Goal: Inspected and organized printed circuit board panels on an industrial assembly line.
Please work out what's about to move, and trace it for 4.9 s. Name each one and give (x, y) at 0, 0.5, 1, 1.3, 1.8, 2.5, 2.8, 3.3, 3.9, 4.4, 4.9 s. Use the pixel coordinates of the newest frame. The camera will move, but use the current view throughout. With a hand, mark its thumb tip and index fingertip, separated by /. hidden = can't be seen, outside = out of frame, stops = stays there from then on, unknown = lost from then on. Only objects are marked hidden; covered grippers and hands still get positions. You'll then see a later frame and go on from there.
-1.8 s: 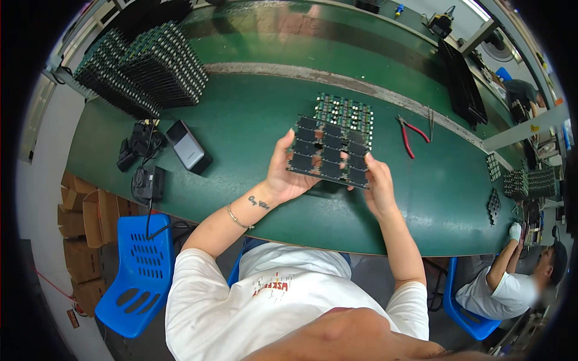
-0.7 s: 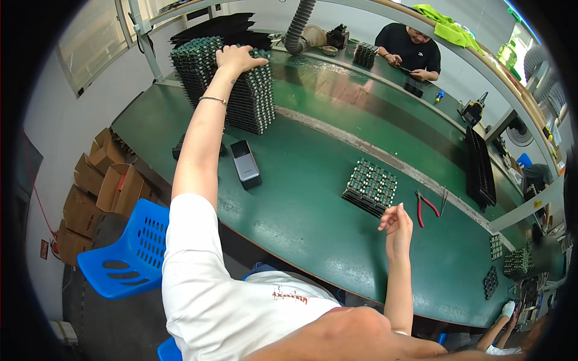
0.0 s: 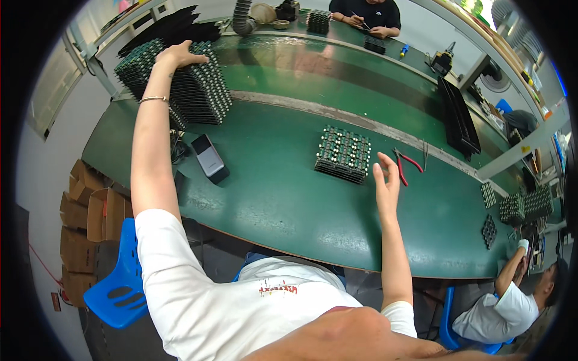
green circuit board panel with black back: (344, 149) (344, 149) (344, 149) (344, 149) (339, 149) (343, 160) (343, 160) (342, 160) (333, 180) stops
left hand: (205, 61)/(188, 44) (215, 56)/(193, 36) (334, 148)/(321, 138) (329, 151)/(318, 123) (318, 170)/(337, 123) (314, 167)/(320, 144) (314, 169)/(319, 145) (314, 166)/(320, 144) (314, 161)/(330, 152) (315, 162)/(331, 154) (313, 160)/(328, 150)
right hand: (378, 166)/(378, 159) (363, 170)/(369, 158) (364, 168)/(368, 156) (362, 169)/(363, 156) (361, 170)/(364, 156) (372, 173)/(366, 159) (375, 173)/(364, 160) (374, 173)/(366, 160) (337, 209)/(353, 178) (340, 201)/(354, 174) (372, 182)/(360, 170)

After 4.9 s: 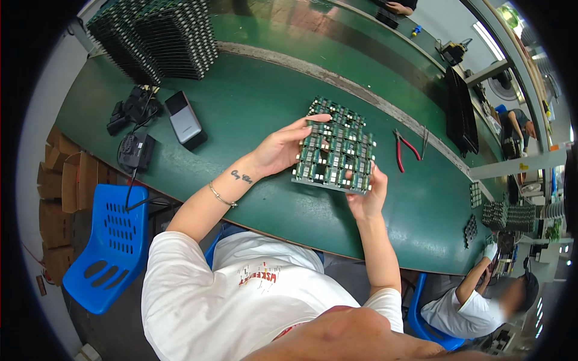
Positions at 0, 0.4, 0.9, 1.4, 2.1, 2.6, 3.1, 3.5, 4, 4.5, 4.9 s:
green circuit board panel with black back: (335, 157) (347, 162) (346, 163) (348, 150) (334, 152) (334, 155) (336, 156) (339, 156) (339, 153) (333, 149) (332, 150)
left hand: (309, 133)/(328, 123) (313, 170)/(320, 146) (314, 183)/(324, 152) (318, 165)/(326, 136) (284, 124)/(326, 121) (278, 120)/(327, 123) (279, 123)/(335, 127) (279, 127)/(337, 130) (287, 122)/(342, 126) (290, 115)/(341, 127) (292, 114)/(338, 133)
right hand: (373, 168)/(360, 150) (396, 155)/(375, 139) (381, 154)/(361, 142) (373, 157)/(362, 144) (380, 177)/(372, 162) (366, 176)/(354, 176) (370, 177)/(357, 168) (372, 178)/(361, 165) (376, 174)/(362, 162) (373, 164)/(360, 159) (367, 160)/(350, 159)

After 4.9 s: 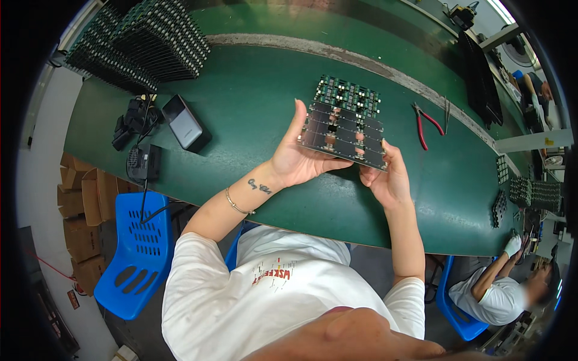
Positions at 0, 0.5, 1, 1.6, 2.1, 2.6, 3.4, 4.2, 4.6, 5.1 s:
green circuit board panel with black back: (344, 135) (342, 135) outside (146, 4) (140, 9) stops
green circuit board panel with black back: (347, 100) (347, 100) (347, 100) (347, 100) (347, 100) (349, 118) (355, 121) (352, 137) (333, 146) (338, 142)
left hand: (296, 100)/(350, 114) (292, 98)/(348, 116) outside outside (317, 128)/(347, 72) (325, 151)/(343, 80) (327, 141)/(322, 90) (310, 132)/(324, 96) (305, 116)/(330, 108) (306, 116)/(330, 108)
right hand: (385, 141)/(367, 141) (383, 141)/(365, 146) (403, 129)/(390, 138) (403, 126)/(391, 134) (407, 124)/(396, 121) (387, 131)/(377, 119) (395, 135)/(382, 125) (401, 142)/(393, 129) (368, 171)/(374, 158) (378, 163)/(381, 149)

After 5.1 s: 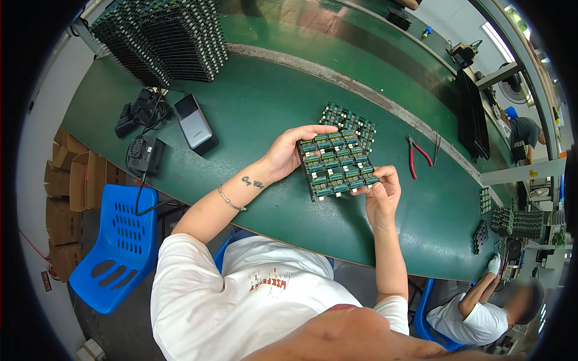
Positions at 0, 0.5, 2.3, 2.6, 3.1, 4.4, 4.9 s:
green circuit board panel with black back: (338, 164) (348, 182) (363, 148) (368, 147) (366, 151) (335, 152) (338, 150)
left hand: (312, 136)/(334, 131) (322, 142)/(343, 138) (330, 149)/(333, 122) (335, 160)/(341, 127) (343, 187)/(354, 140) (283, 120)/(335, 128) (292, 119)/(342, 128)
right hand: (373, 186)/(376, 174) (398, 173)/(385, 165) (382, 186)/(390, 165) (382, 185)/(392, 167) (375, 189)/(385, 174) (364, 185)/(361, 182) (368, 182)/(363, 182)

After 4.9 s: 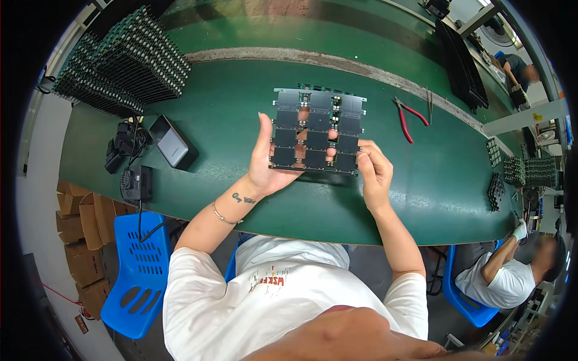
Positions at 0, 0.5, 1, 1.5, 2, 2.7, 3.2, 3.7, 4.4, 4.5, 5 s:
green circuit board panel with black back: (317, 131) (320, 136) (323, 140) (325, 142) (324, 139) (319, 140) (319, 141) (156, 41) (126, 28) (125, 26) (119, 31)
left hand: (257, 113)/(312, 108) (255, 118)/(315, 113) (255, 122)/(318, 119) (255, 124)/(324, 118) (255, 122)/(321, 118) (265, 113)/(324, 121) (265, 114)/(323, 127) (146, 27)/outside (151, 16)/(124, 21) (151, 18)/(125, 22) (246, 21)/outside
right hand: (355, 158)/(351, 159) (357, 162)/(354, 163) (357, 168)/(359, 169) (360, 168)/(362, 173) (365, 164)/(356, 165) (364, 148)/(349, 164) (365, 130)/(368, 112) (349, 134)/(358, 110) (348, 130)/(361, 109) (349, 130)/(362, 111) (348, 127)/(361, 115)

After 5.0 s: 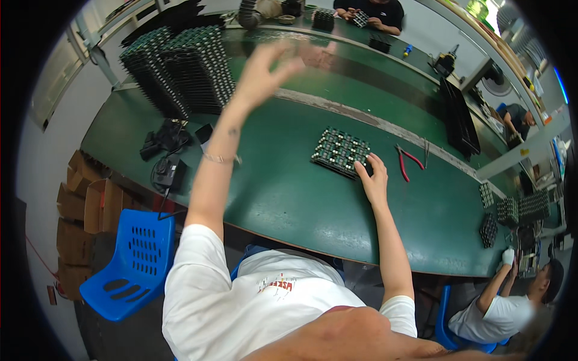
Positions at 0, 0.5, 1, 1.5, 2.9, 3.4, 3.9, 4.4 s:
green circuit board panel with black back: (342, 149) (341, 153) (349, 154) (350, 155) (351, 159) stops
left hand: (297, 68)/(287, 48) (328, 173)/(320, 142) (328, 170)/(325, 138) (330, 171)/(326, 139) (330, 174)/(329, 141) (332, 176)/(329, 140) (331, 176)/(331, 141) (326, 161)/(330, 140)
right hand: (357, 166)/(368, 158) (358, 166)/(367, 155) (368, 168)/(372, 154) (378, 166)/(378, 153) (378, 168)/(375, 162) (380, 166)/(375, 159) (382, 165)/(376, 157) (385, 166)/(381, 156)

